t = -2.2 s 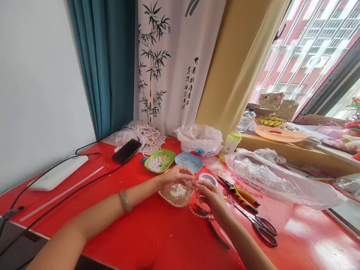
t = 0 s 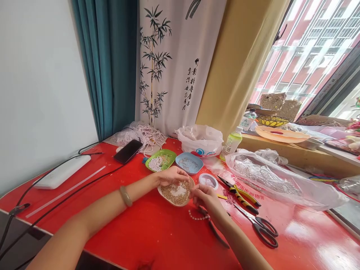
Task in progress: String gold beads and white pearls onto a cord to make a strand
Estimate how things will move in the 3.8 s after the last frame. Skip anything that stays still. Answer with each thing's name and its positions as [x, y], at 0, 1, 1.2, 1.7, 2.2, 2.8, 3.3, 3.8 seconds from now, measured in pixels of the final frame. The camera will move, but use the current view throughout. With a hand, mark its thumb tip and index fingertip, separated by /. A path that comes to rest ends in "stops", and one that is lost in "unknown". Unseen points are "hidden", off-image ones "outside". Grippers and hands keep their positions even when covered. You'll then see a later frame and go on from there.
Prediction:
pearl and gold bead strand: [194, 218] [193, 217] [193, 218] [193, 218] [193, 217] [194, 212] [199, 208] [201, 206]
left hand: [191, 181]/[191, 183] [191, 181]/[191, 182] [191, 180]/[191, 181] [191, 180]/[191, 181] [191, 181]/[192, 178] [192, 180]/[193, 180] [197, 179]/[199, 182] [201, 190]/[201, 189]
right hand: [190, 189]/[192, 196] [190, 190]/[191, 197] [189, 190]/[191, 197] [189, 189]/[191, 197] [189, 187]/[191, 195] [190, 188]/[190, 187] [199, 180]/[199, 182] [207, 175]/[203, 178]

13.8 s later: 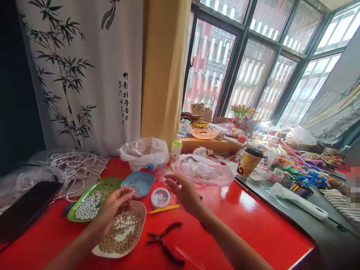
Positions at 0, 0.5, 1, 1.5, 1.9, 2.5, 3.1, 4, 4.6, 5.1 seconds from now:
pearl and gold bead strand: [125, 205] [123, 205] [123, 212] [125, 196] [114, 186] [105, 193] [118, 178] stops
left hand: [135, 193]/[132, 194] [134, 190]/[133, 193] [134, 192]/[136, 193] [128, 174]/[125, 176] [109, 156]/[106, 158] [101, 155]/[98, 158] [103, 154]/[104, 152] [100, 155]/[99, 154] stops
right hand: [172, 177]/[172, 176] [139, 182]/[138, 187] [134, 185]/[135, 188] [132, 185]/[122, 198] [124, 199]/[114, 206] [114, 214]/[110, 221] [130, 200]/[130, 201] [131, 195]/[124, 200] [134, 198]/[127, 202] [133, 195]/[132, 203]

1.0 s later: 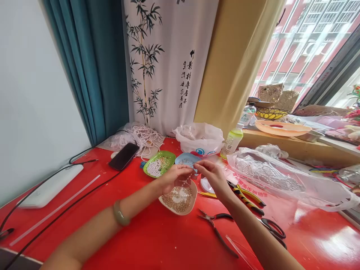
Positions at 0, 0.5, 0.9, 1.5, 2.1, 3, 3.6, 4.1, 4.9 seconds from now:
pearl and gold bead strand: [184, 184] [186, 172] [178, 160] [173, 163] [180, 154] [179, 153] [180, 156] [180, 154] [182, 154]
left hand: [194, 171]/[194, 173] [191, 153]/[189, 154] [176, 133]/[174, 135] [171, 131]/[169, 133] [171, 131]/[171, 130] [168, 131]/[168, 130] [167, 131]/[167, 131] [168, 133]/[168, 132] [171, 134]/[170, 134]
right hand: [195, 165]/[194, 168] [192, 164]/[182, 172] [185, 174]/[177, 176] [178, 183]/[176, 186] [189, 176]/[189, 178] [190, 172]/[185, 174] [193, 176]/[187, 177] [193, 173]/[192, 180] [194, 173]/[195, 180]

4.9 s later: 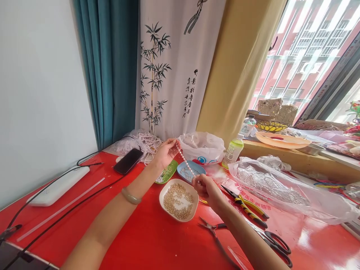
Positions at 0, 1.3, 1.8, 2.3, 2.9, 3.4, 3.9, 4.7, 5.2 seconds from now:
pearl and gold bead strand: [185, 160] [192, 161] [204, 185] [206, 187] [193, 171] [185, 163] [183, 161] [186, 158] [195, 159]
left hand: [175, 141]/[175, 141] [197, 152]/[196, 154] [216, 173]/[212, 178] [216, 178]/[212, 181] [189, 144]/[186, 146] [177, 136]/[178, 139] [177, 136]/[177, 138] [173, 139]/[171, 140] [177, 142]/[175, 143]
right hand: [197, 179]/[197, 186] [205, 164]/[200, 163] [216, 164]/[213, 169] [219, 162]/[215, 165] [197, 170]/[186, 177] [192, 181]/[183, 179] [191, 180]/[187, 183] [200, 175]/[200, 179] [210, 172]/[212, 179]

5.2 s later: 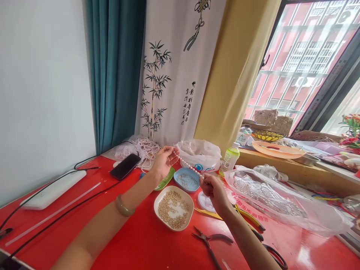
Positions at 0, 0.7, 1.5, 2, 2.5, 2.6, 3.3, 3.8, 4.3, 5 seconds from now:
pearl and gold bead strand: [190, 166] [190, 166] [191, 166] [192, 168] [192, 169] [193, 170] [193, 172] [194, 173] [196, 174] [196, 176]
left hand: [173, 149]/[171, 150] [174, 149]/[173, 150] [176, 150]/[175, 151] [178, 151]/[176, 152] [181, 151]/[178, 154] [182, 152]/[179, 154] [185, 154]/[182, 156] [186, 155]/[183, 158] [188, 157]/[185, 159] [190, 159]/[187, 162]
right hand: [204, 180]/[206, 186] [202, 178]/[207, 187] [203, 178]/[207, 187] [202, 179]/[205, 187] [201, 178]/[203, 187] [201, 180]/[201, 187] [201, 182]/[198, 186] [199, 181]/[199, 187] [199, 181]/[199, 186] [199, 177]/[197, 184]

